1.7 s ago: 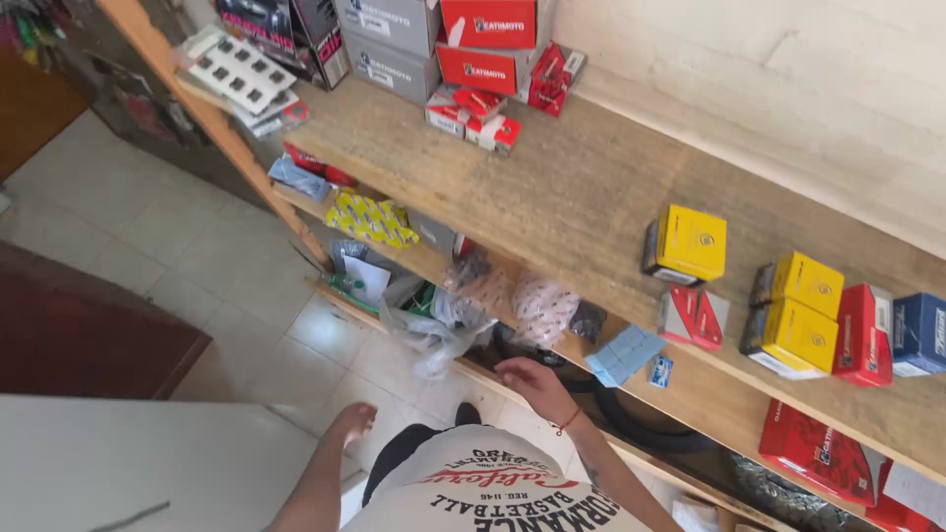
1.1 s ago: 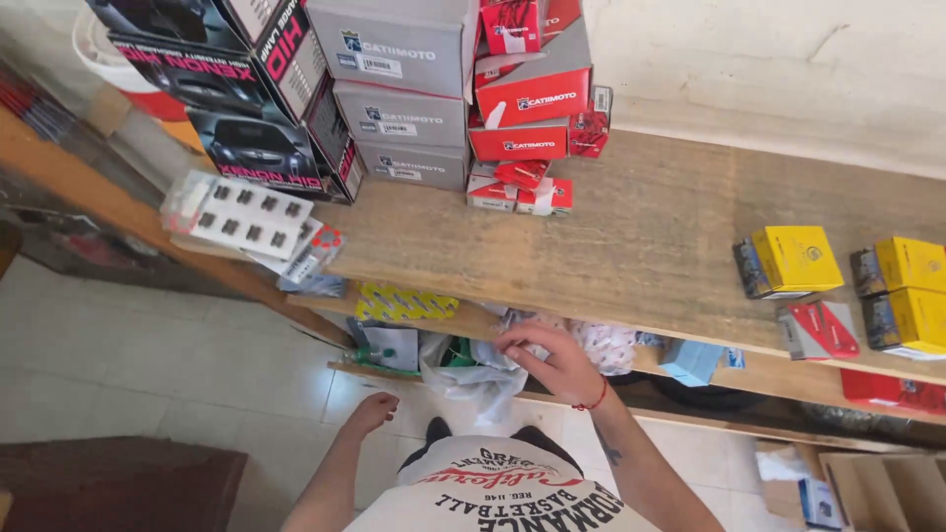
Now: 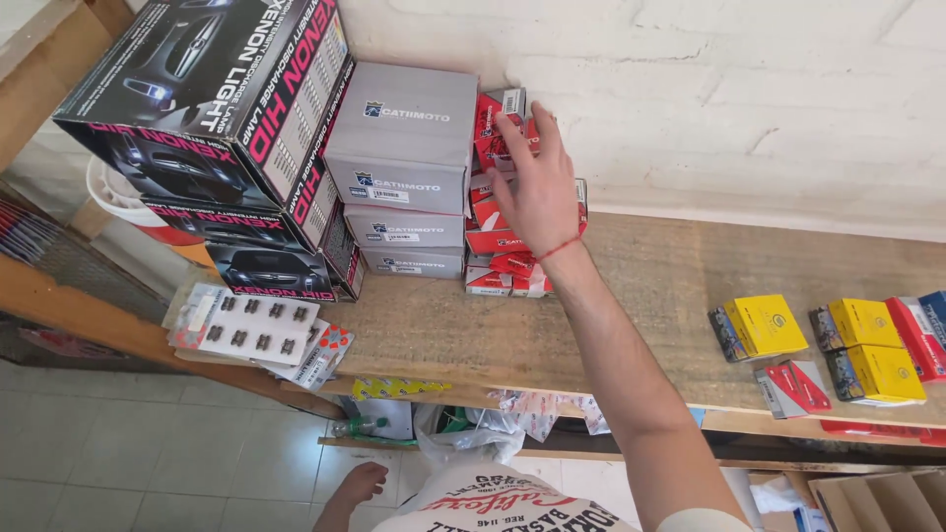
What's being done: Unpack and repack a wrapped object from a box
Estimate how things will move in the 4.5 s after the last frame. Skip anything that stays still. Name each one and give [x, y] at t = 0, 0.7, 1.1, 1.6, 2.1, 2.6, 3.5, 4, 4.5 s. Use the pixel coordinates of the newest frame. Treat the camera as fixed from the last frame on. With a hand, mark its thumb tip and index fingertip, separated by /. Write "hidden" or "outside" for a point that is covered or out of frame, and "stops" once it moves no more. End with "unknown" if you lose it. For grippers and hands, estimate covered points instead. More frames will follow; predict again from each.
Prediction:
small red parts box with barcode: [503, 126] [555, 196] [475, 319] [438, 313] stops
taped red and grey Catimoto box: [500, 207] [500, 207] [500, 207] [500, 207] [500, 207] [529, 174] [627, 340] [665, 423] [712, 475]
left hand: [391, 462]/[391, 470] [392, 472]/[392, 477] [398, 465]/[398, 467] [389, 493]/[391, 499] [398, 462]/[398, 469] [400, 458]/[402, 467] [492, 427]/[498, 424] [584, 442]/[592, 437] [663, 451]/[660, 417]
right hand: [495, 170]/[501, 116] [537, 249]/[572, 205] [465, 362]/[485, 323] [448, 335]/[464, 294] [585, 187]/[600, 164] [570, 175]/[558, 174] [686, 383]/[663, 359] [716, 488]/[708, 447] outside

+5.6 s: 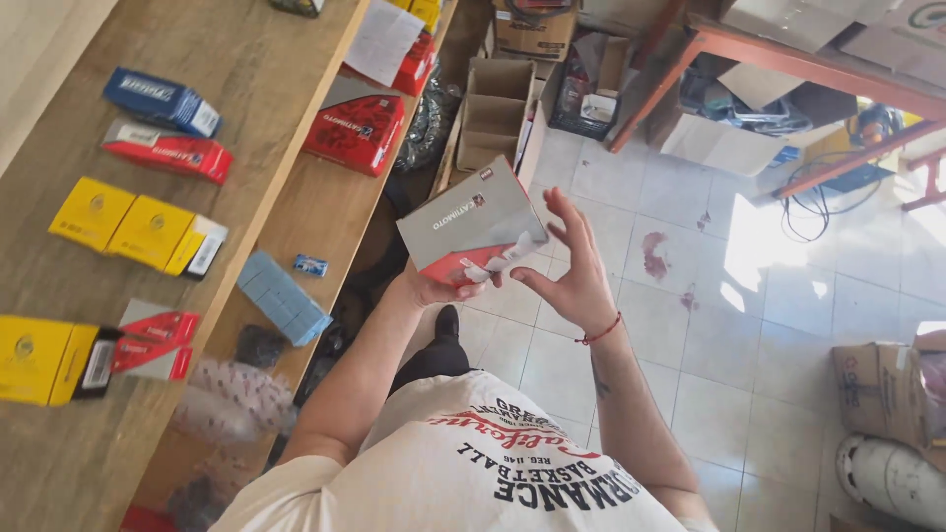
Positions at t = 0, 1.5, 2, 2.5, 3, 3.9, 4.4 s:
taped red and grey Catimoto box: [473, 226] [884, 1] outside outside outside outside outside
left hand: [457, 224]/[508, 251] [853, 15]/outside outside outside outside outside outside
right hand: [506, 272]/[557, 189] [789, 94]/[791, 72] [842, 32]/[851, 7] outside outside outside outside

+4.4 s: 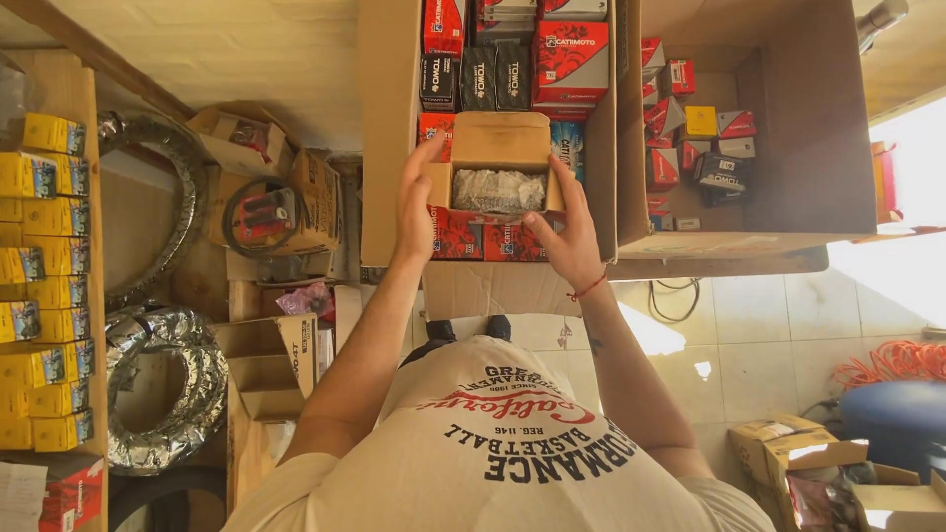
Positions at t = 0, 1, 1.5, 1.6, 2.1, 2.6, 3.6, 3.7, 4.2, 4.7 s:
taped red and grey Catimoto box: [497, 173] [527, 169] [521, 170] [519, 172] [529, 205] [476, 206] stops
bubble wrap bag: [498, 191] [514, 193] [508, 195] [507, 195] [498, 138] [511, 135] [551, 143] [550, 139] [536, 168] [557, 144]
left hand: [430, 173]/[440, 134] [491, 214]/[500, 180] [487, 214]/[499, 173] [486, 215]/[497, 171] [474, 186]/[479, 117] [489, 190]/[502, 142] [485, 153]/[496, 92] [491, 182]/[480, 112] [459, 182]/[469, 184] [424, 205]/[431, 197]
right hand: [522, 211]/[551, 154] [511, 220]/[554, 155] [506, 223]/[549, 160] [507, 221]/[545, 159] [505, 228]/[579, 141] [515, 237]/[611, 144] [577, 168]/[577, 132] [569, 167]/[584, 131] [566, 181]/[583, 120] [589, 178]/[629, 130]

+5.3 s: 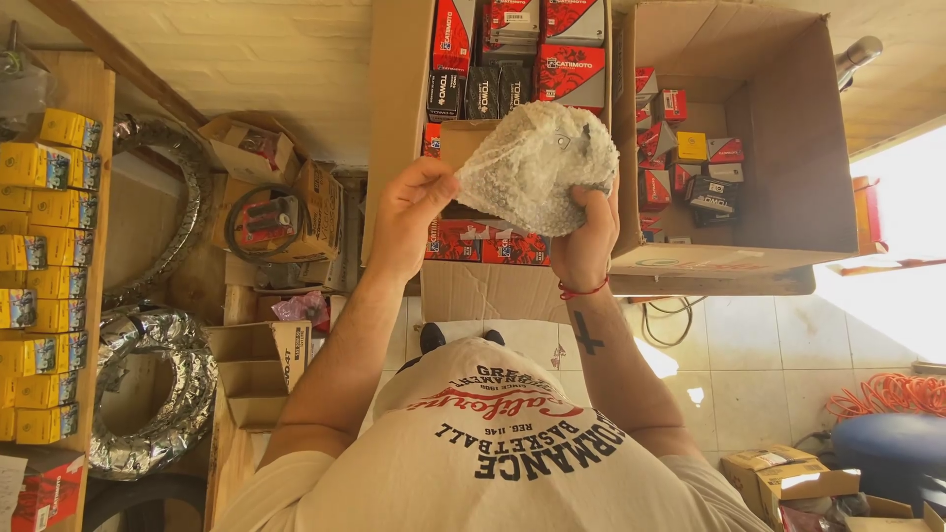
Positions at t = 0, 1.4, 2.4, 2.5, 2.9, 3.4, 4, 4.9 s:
bubble wrap bag: [542, 168] [515, 201] [520, 198] [521, 197] [519, 201] [496, 167] [503, 174] [507, 149]
metal clutch basket with gear: hidden [534, 195] [523, 208] [524, 208] [516, 204] [496, 173] [476, 173] [459, 141]
left hand: [455, 176]/[460, 182] [402, 117]/[410, 126] [479, 183]/[485, 77] [477, 193]/[476, 78] [507, 201]/[497, 173] [462, 157]/[462, 146] [445, 163]/[445, 160] [417, 141]/[405, 102]
right hand: [574, 191]/[602, 148] [580, 205]/[580, 135] [561, 188]/[570, 139] [555, 186]/[567, 137] [548, 184]/[559, 150] [563, 160]/[564, 121] [535, 159]/[572, 76] [563, 167]/[569, 96]

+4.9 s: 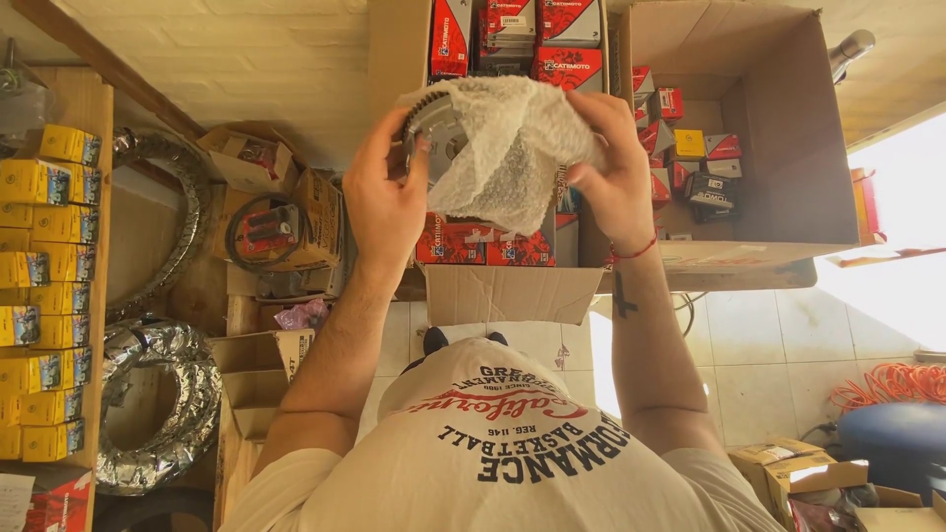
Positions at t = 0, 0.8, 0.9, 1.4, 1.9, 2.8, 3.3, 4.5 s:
bubble wrap bag: [510, 151] [494, 148] [478, 170] [532, 95] [505, 164] [458, 124] stops
metal clutch basket with gear: [461, 145] [383, 85] [369, 84] [354, 97] [404, 118] [497, 203] [505, 200] [501, 165]
left hand: [419, 145]/[407, 107] [345, 115]/[342, 105] [331, 113]/[330, 104] [311, 124]/[303, 106] [357, 134]/[343, 113] [483, 170]/[495, 154] [479, 158]/[483, 124] [510, 219]/[469, 196]
right hand: [566, 167]/[569, 96] [593, 136]/[577, 132] [574, 174]/[561, 177] [606, 155]/[588, 141] [486, 214]/[494, 214] [538, 182]/[488, 189] [543, 203]/[540, 138] [485, 211]/[537, 141]

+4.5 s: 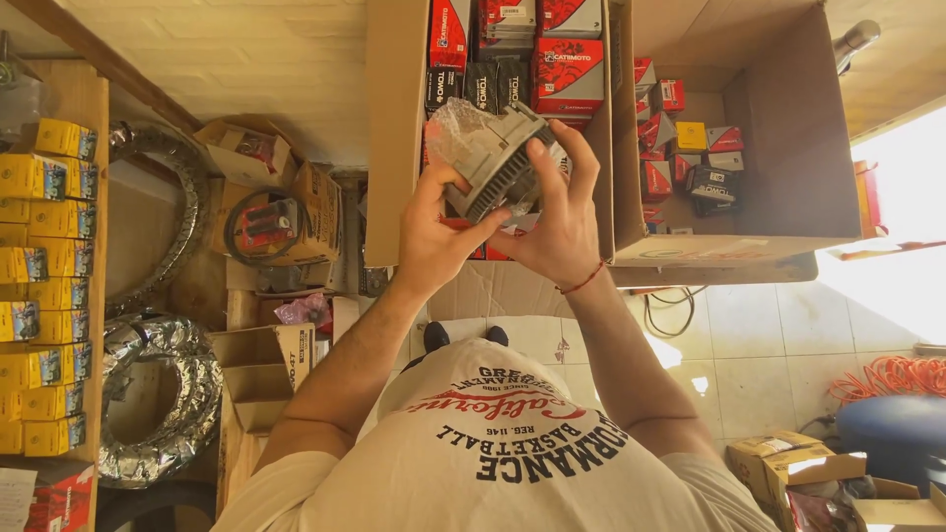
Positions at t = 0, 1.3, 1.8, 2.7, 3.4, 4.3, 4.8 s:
bubble wrap bag: [458, 129] [458, 129] [458, 129] [490, 149] [493, 150] [494, 114] [540, 101]
metal clutch basket with gear: [500, 163] [519, 146] [538, 152] [625, 151] [621, 159] [558, 161] [547, 155]
left hand: [509, 217]/[467, 194] [513, 187]/[489, 140] [520, 170]/[519, 120] [461, 96]/[465, 97] [438, 119]/[474, 142] [572, 224]/[579, 231] [462, 198]/[497, 197]
right hand: [484, 209]/[536, 139] [497, 185]/[548, 118] [571, 198]/[588, 156] [632, 203]/[666, 179] [631, 216]/[668, 181] [577, 212]/[616, 178] [577, 186]/[611, 117]

